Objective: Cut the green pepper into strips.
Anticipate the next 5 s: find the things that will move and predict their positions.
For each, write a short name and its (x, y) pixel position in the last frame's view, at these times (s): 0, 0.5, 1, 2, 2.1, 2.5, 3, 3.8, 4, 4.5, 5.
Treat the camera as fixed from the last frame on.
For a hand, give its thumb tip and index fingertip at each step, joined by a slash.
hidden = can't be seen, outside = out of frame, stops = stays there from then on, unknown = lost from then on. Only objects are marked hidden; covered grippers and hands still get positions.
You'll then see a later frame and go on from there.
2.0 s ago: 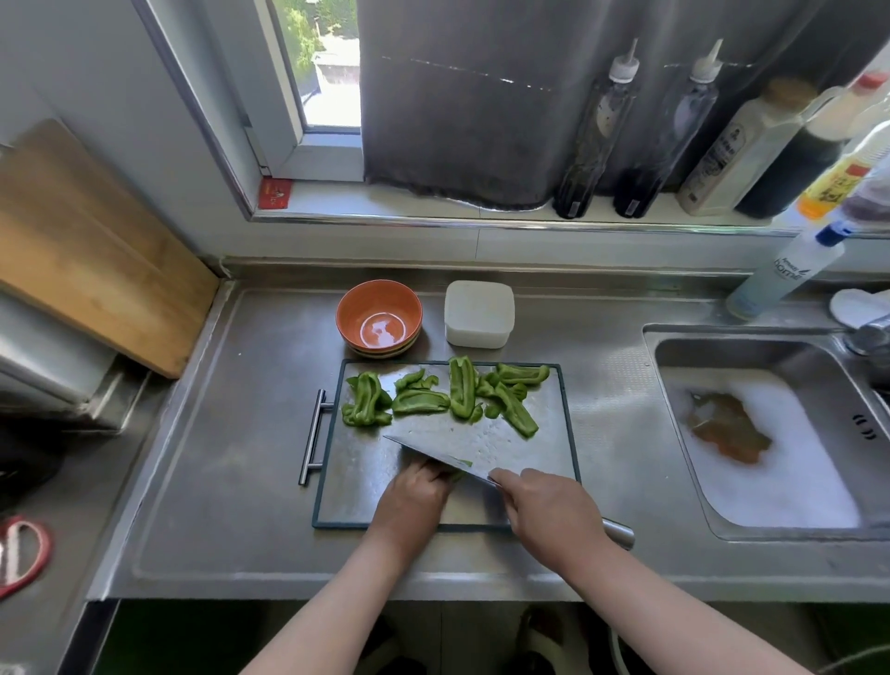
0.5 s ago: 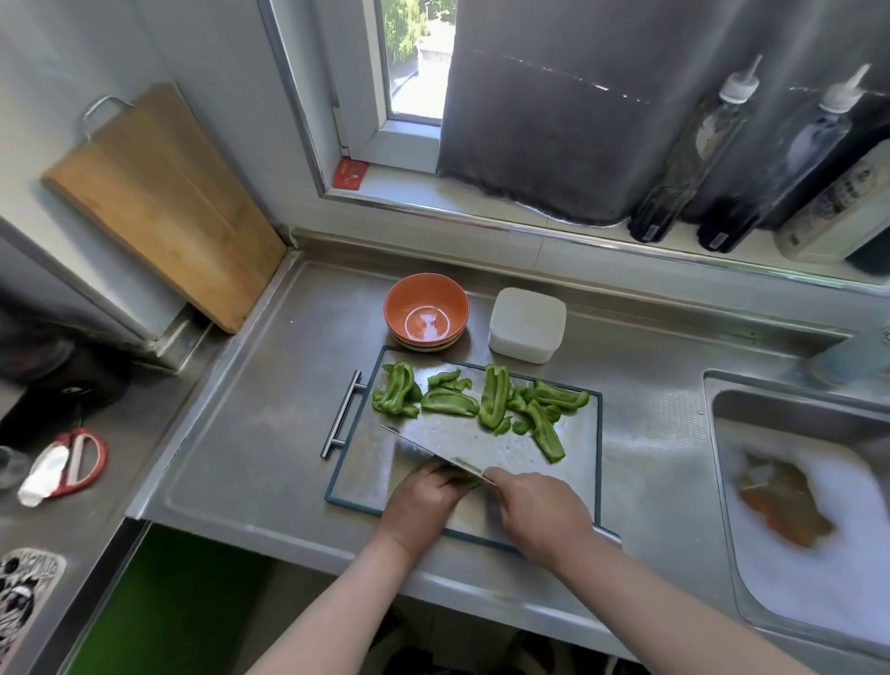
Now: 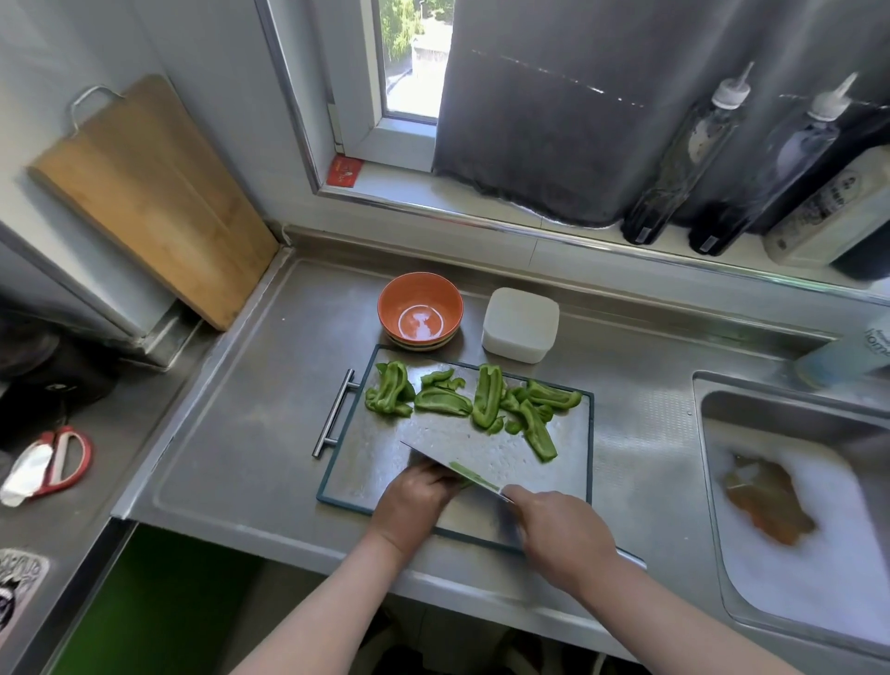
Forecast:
steel kitchen cleaver: (470, 476) (467, 473) (437, 449) (440, 458) (439, 454) (447, 469) (442, 461) (463, 482) (455, 471) (433, 455) (444, 474)
left hand: (452, 497)/(471, 482) (454, 490)/(464, 485) (450, 493)/(457, 488) (448, 488)/(456, 486) (445, 488)/(453, 488) (445, 497)/(453, 487) (448, 492)/(459, 482) (445, 491)/(451, 486) stops
right hand: (525, 508)/(510, 502) (524, 511)/(507, 502) (486, 479)/(482, 482) (486, 482)/(484, 488) (483, 478)/(482, 489) (496, 502)/(492, 505) (487, 491)/(489, 504) (507, 506)/(511, 525) (496, 497)/(498, 515) (471, 475)/(473, 489) (486, 499)/(491, 519)

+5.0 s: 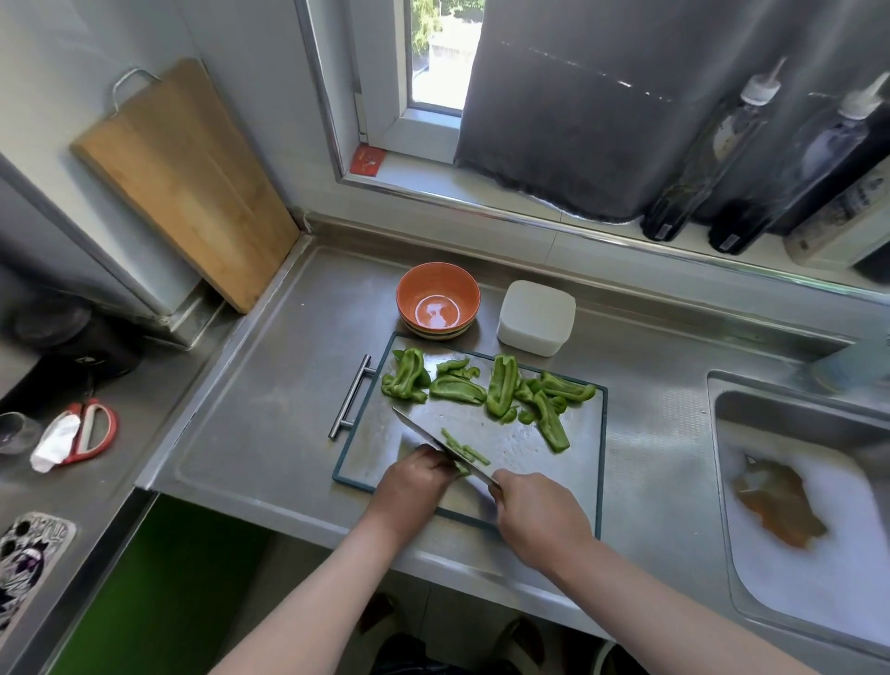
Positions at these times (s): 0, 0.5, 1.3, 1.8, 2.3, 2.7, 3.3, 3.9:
steel kitchen cleaver: (459, 458) (437, 439) (454, 461) (431, 435) (432, 431) (443, 454) (411, 424) (439, 452)
green pepper piece: (463, 457) (458, 448) (461, 454) (452, 448) (441, 458) (457, 451) (442, 438) (455, 449)
left hand: (451, 488)/(461, 474) (452, 478)/(455, 478) (445, 479)/(454, 474) (442, 480)/(447, 482) (440, 472)/(439, 471) (440, 469)/(436, 473) (433, 468)/(435, 472) (431, 474)/(431, 472)
right hand: (499, 483)/(504, 503) (477, 468)/(473, 476) (497, 489)/(496, 506) (467, 464)/(466, 474) (464, 455)/(465, 474) (485, 482)/(482, 498) (444, 448)/(447, 463) (476, 481)/(477, 497)

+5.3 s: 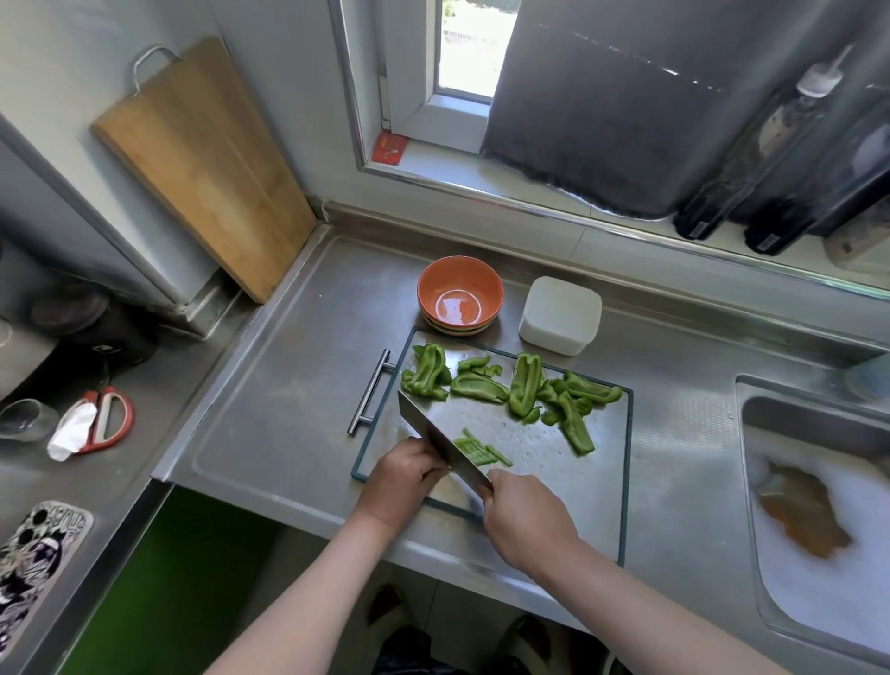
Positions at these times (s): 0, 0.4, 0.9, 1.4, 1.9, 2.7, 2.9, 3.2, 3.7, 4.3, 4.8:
steel kitchen cleaver: (455, 455) (434, 432) (506, 414) (552, 453) (537, 483) (611, 419) (619, 417) (632, 398) (627, 393) (505, 438) (522, 440)
green pepper piece: (477, 452) (468, 444) (481, 448) (538, 470) (536, 442) (548, 463) (585, 476) (583, 466) stops
long green pepper piece: (576, 426) (576, 426) (576, 426) (576, 426) (576, 426) (576, 426) (576, 426) (576, 426) (587, 416) (465, 464) (486, 476)
left hand: (442, 476)/(443, 471) (445, 465)/(444, 473) (457, 457)/(455, 441) (423, 394)/(448, 388) (530, 446)/(529, 446) (535, 478)/(542, 437) (578, 488)/(578, 461) (571, 408)/(590, 400) (567, 415)/(567, 413) (439, 466)/(452, 453) (482, 486)/(475, 483)
right hand: (494, 488)/(492, 505) (464, 458)/(467, 470) (537, 445)/(539, 468) (617, 476)/(613, 461) (615, 509)/(612, 489) (654, 464)/(664, 470) (659, 463)/(667, 470) (664, 448)/(673, 456) (661, 445)/(672, 452) (544, 463)/(556, 467) (559, 471)/(567, 475)

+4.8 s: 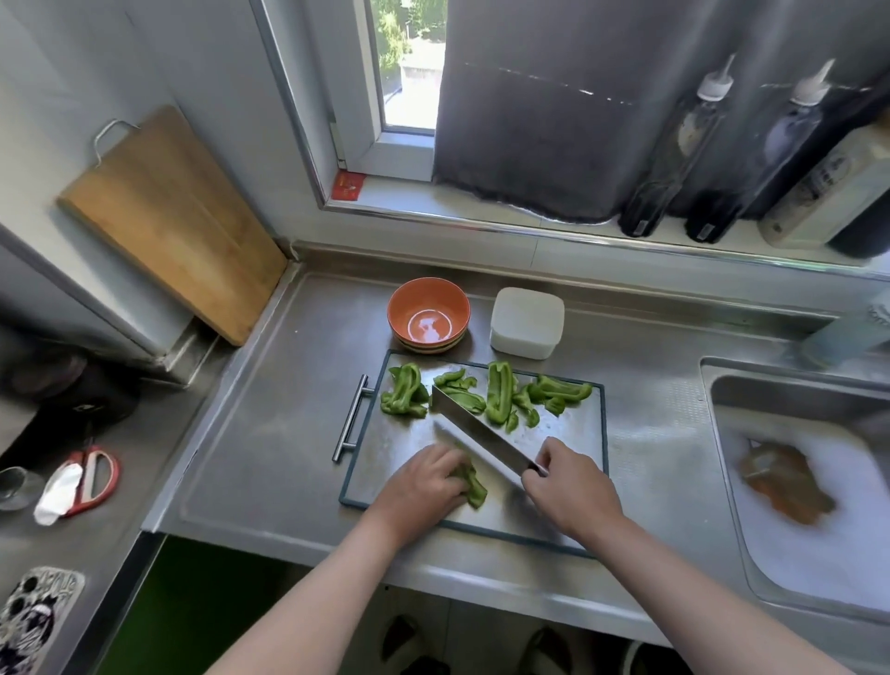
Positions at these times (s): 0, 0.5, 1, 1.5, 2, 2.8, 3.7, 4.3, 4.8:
steel kitchen cleaver: (496, 444) (473, 459) (462, 467) (477, 463) (474, 463) (480, 460) (474, 465) (467, 454) (463, 461)
left hand: (467, 495)/(459, 493) (459, 492)/(467, 490) (454, 494)/(471, 486) (461, 484)/(475, 478) (456, 487)/(474, 482) (454, 484)/(470, 474) (467, 478)/(470, 474) (465, 477)/(464, 479) (462, 480)/(466, 481)
right hand: (535, 469)/(542, 472) (504, 475)/(510, 478) (509, 477)/(513, 482) (523, 477)/(531, 492) (522, 480)/(521, 490) (520, 478)/(520, 489) (524, 490)/(520, 500) (509, 476)/(512, 487) (507, 485)/(512, 497)

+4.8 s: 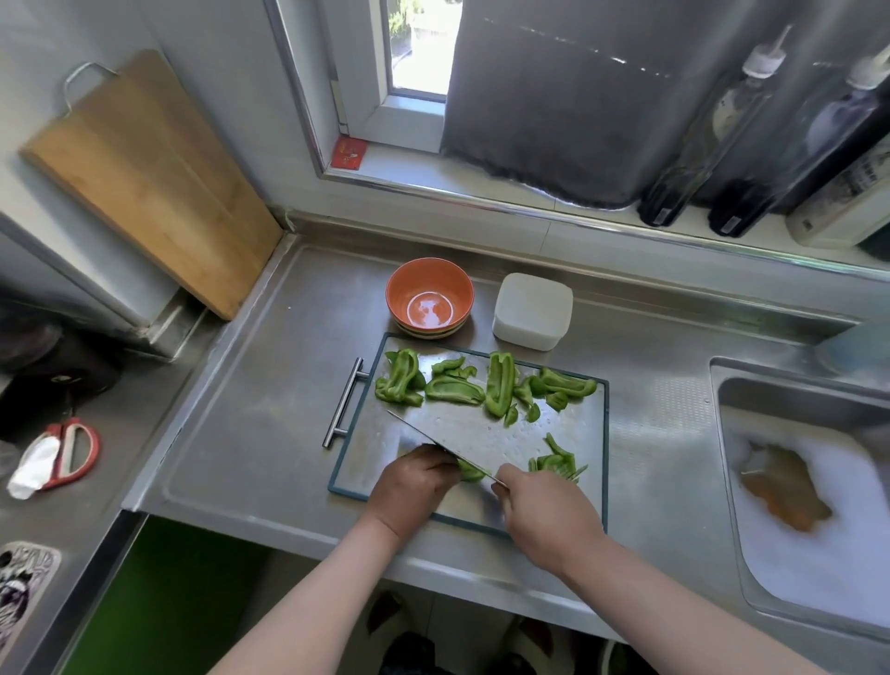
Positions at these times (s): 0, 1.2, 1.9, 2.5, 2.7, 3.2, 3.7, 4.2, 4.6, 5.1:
steel kitchen cleaver: (459, 457) (466, 452) (468, 465) (463, 456) (456, 452) (466, 451) (438, 437) (428, 444) (448, 442) (448, 457)
left hand: (456, 474)/(460, 476) (461, 471)/(465, 473) (441, 484)/(459, 472) (449, 475)/(459, 470) (454, 474)/(460, 467) (442, 479)/(452, 474) (439, 484)/(456, 474) (448, 471)/(454, 472) (437, 471)/(445, 472) (439, 476)/(451, 470)
right hand: (503, 484)/(507, 497) (502, 473)/(512, 486) (518, 488)/(521, 491) (515, 488)/(514, 487) (503, 478)/(503, 480) (507, 472)/(511, 480) (503, 488)/(515, 495) (478, 469)/(477, 470) (482, 465)/(489, 476) (490, 479)/(501, 487)

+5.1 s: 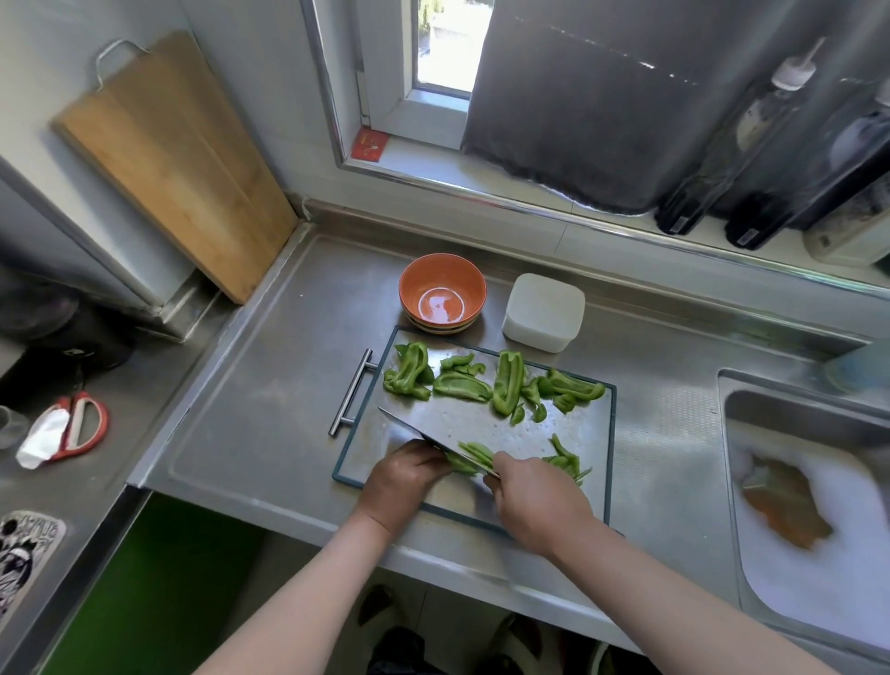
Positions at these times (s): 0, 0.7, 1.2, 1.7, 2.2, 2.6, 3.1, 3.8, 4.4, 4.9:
steel kitchen cleaver: (455, 451) (449, 446) (439, 437) (455, 455) (432, 436) (436, 432) (439, 447) (425, 436) (444, 447) (465, 428)
long green pepper piece: (470, 458) (470, 455) (464, 456) (470, 457) (463, 455) (451, 463) (464, 454) (462, 450) (472, 454) (460, 453)
left hand: (444, 470)/(455, 465) (447, 468)/(453, 463) (444, 468)/(451, 466) (441, 467)/(447, 463) (443, 467)/(448, 464) (431, 463)/(440, 463) (433, 464)/(434, 463) (432, 463)/(435, 464) (427, 460)/(429, 462) (445, 454)/(439, 448)
right hand: (495, 475)/(505, 484) (494, 476)/(493, 478) (475, 460)/(484, 470) (491, 476)/(500, 485) (479, 470)/(476, 472) (466, 456)/(471, 469) (472, 470)/(480, 479) (465, 468)/(465, 475) (485, 483)/(482, 491) (494, 448)/(511, 465)

